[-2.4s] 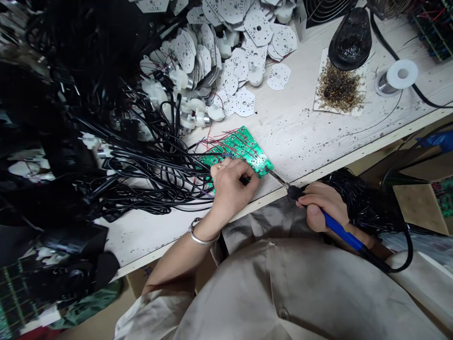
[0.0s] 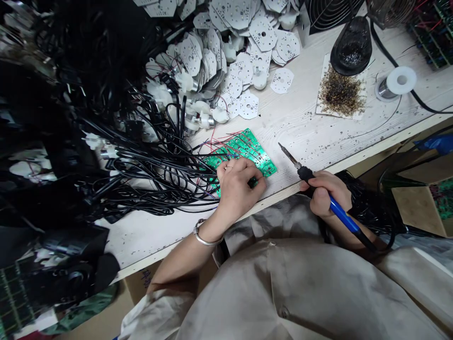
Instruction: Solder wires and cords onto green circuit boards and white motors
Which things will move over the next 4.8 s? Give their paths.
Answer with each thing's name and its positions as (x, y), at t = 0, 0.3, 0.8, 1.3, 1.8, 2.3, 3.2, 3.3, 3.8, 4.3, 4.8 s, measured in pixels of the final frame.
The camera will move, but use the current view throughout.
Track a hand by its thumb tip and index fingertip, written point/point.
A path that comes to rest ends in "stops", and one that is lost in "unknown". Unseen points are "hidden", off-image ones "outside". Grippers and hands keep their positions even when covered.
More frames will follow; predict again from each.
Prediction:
blue soldering iron: (326, 195) (322, 190) (319, 188) (316, 189) (316, 188) (321, 203) (303, 213) (299, 216) (321, 205) (320, 202) (319, 201)
black power cord: (219, 178) (220, 177) (220, 178) (204, 169) (213, 168) stops
left hand: (261, 177)/(260, 182) (260, 177)/(260, 182) (260, 181)/(261, 182) (229, 158)/(231, 155) (249, 164)/(248, 171) stops
right hand: (316, 190)/(308, 185) (312, 181)/(304, 176) (310, 182)/(304, 177) (307, 184)/(302, 178) (304, 185)/(300, 178) (305, 194)/(297, 190) (287, 200)/(281, 199) (286, 202)/(280, 201) (306, 194)/(296, 192) (304, 191)/(295, 190) (303, 190)/(296, 190)

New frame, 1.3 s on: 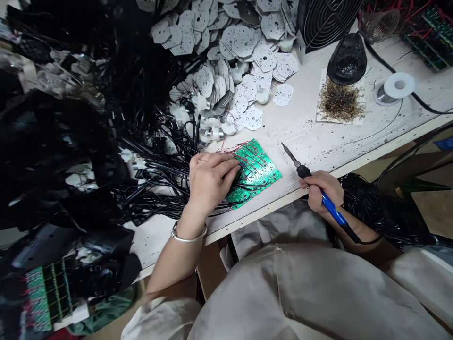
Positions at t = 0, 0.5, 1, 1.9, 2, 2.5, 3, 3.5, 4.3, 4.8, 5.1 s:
blue soldering iron: (320, 192) (319, 191) (323, 205) (307, 215) (303, 218) (323, 207) (322, 204) (322, 203) (324, 186) (323, 183) (318, 185)
black power cord: (216, 176) (224, 174) stops
left hand: (238, 165)/(240, 163) (255, 170)/(255, 176) (257, 168)/(256, 173) (256, 167)/(255, 173) (256, 167)/(255, 173) (255, 168)/(255, 173) (255, 168)/(255, 173) (257, 167)/(255, 173) (259, 167)/(260, 169) (259, 170)/(261, 173) (258, 169)/(261, 173)
right hand: (311, 187)/(306, 182) (308, 188)/(304, 181) (308, 196)/(300, 193) (291, 202)/(285, 201) (290, 205)/(285, 203) (308, 197)/(299, 195) (307, 194)/(298, 193) (306, 193)/(299, 193) (312, 177)/(302, 181) (310, 172)/(299, 175) (303, 174)/(294, 179)

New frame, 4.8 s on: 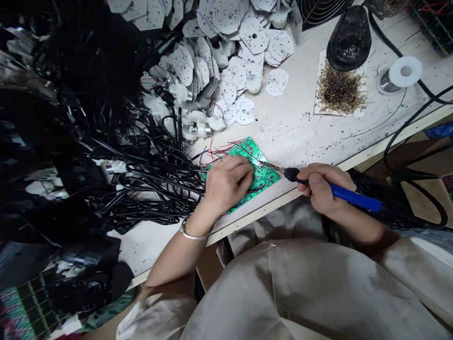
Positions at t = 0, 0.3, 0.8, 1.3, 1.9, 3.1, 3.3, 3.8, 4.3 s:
blue soldering iron: (323, 187) (318, 189) (314, 182) (316, 174) (335, 170) (338, 166) (338, 166) (339, 163) (340, 167)
left hand: (252, 171)/(255, 173) (251, 169)/(255, 174) (252, 168)/(254, 174) (250, 168)/(254, 174) (249, 168)/(253, 174) (251, 169)/(253, 173) (248, 167)/(248, 167) (245, 149)/(246, 149) (159, 112)/(165, 116)
right hand: (309, 175)/(297, 178) (301, 177)/(291, 182) (295, 169)/(286, 178) (293, 162)/(285, 173) (330, 156)/(318, 154) (332, 149)/(318, 150) (333, 150)/(318, 149) (332, 149)/(320, 149) (336, 154)/(324, 153)

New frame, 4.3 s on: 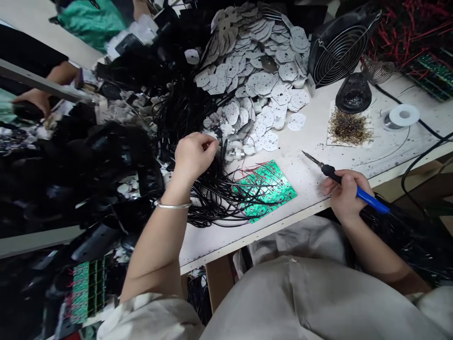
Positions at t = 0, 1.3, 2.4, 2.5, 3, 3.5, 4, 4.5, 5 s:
blue soldering iron: (350, 187) (354, 188) (302, 196) (300, 197) (301, 192) (300, 200) (319, 198) (322, 199) (318, 208)
black power cord: (211, 149) (222, 174) (243, 187) (242, 187) (243, 190) (243, 189) (238, 175) stops
left hand: (216, 142)/(217, 144) (231, 176)/(232, 167) (276, 191)/(278, 192) (275, 193)/(276, 194) (274, 194)/(278, 191) (275, 198)/(277, 198) (268, 173)/(267, 176) stops
right hand: (346, 175)/(336, 175) (348, 175)/(340, 174) (286, 188)/(285, 187) (286, 190)/(283, 189) (285, 193)/(282, 187) (286, 196)/(281, 195) (308, 195)/(310, 182) (310, 195)/(312, 183) (304, 200)/(302, 194)

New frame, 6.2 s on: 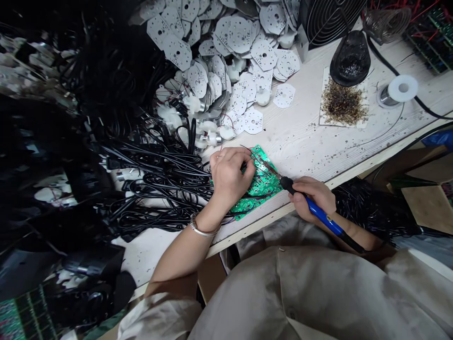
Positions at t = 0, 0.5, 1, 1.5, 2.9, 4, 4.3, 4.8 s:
blue soldering iron: (310, 205) (309, 204) (315, 204) (311, 203) (316, 201) (301, 201) (298, 201) (313, 203)
right hand: (297, 194)/(293, 188) (293, 194)/(287, 191) (301, 193)/(295, 189) (294, 192)/(289, 189) (301, 192)/(296, 187) (286, 195)/(280, 191) (282, 194)/(279, 190) (298, 195)/(293, 188)

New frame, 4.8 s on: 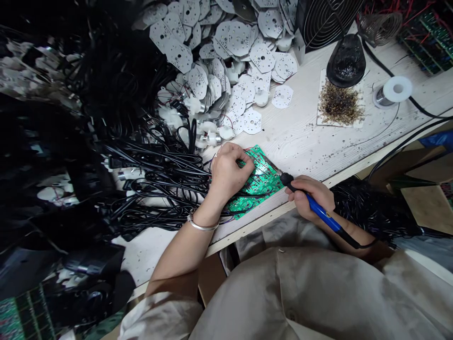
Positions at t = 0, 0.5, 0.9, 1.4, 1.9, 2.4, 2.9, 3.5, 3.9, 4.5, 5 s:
blue soldering iron: (310, 201) (340, 186) outside (401, 68) stops
green circuit board panel: (251, 181) (251, 181) (251, 181) (251, 181) (253, 190) (253, 193) (249, 196) (250, 189) stops
black power cord: (215, 168) (216, 162) (217, 163) (206, 174) hidden hidden hidden hidden hidden hidden hidden
left hand: (248, 161)/(248, 165) (248, 160)/(247, 164) (248, 158)/(247, 163) (243, 161)/(240, 157) (247, 189)/(236, 170) (240, 191)/(236, 175) (242, 201)/(231, 182) (247, 222)/(248, 213) (247, 222)/(248, 212) (243, 224)/(245, 212) (230, 230)/(246, 223)
right hand: (295, 193)/(290, 186) (330, 174)/(327, 166) outside/(451, 59) (315, 101)/(311, 103) (245, 181)/(243, 167) (248, 186)/(245, 169) (255, 198)/(246, 170) (270, 209)/(264, 196) (269, 211)/(260, 197) (268, 211)/(260, 196) (282, 200)/(268, 193)

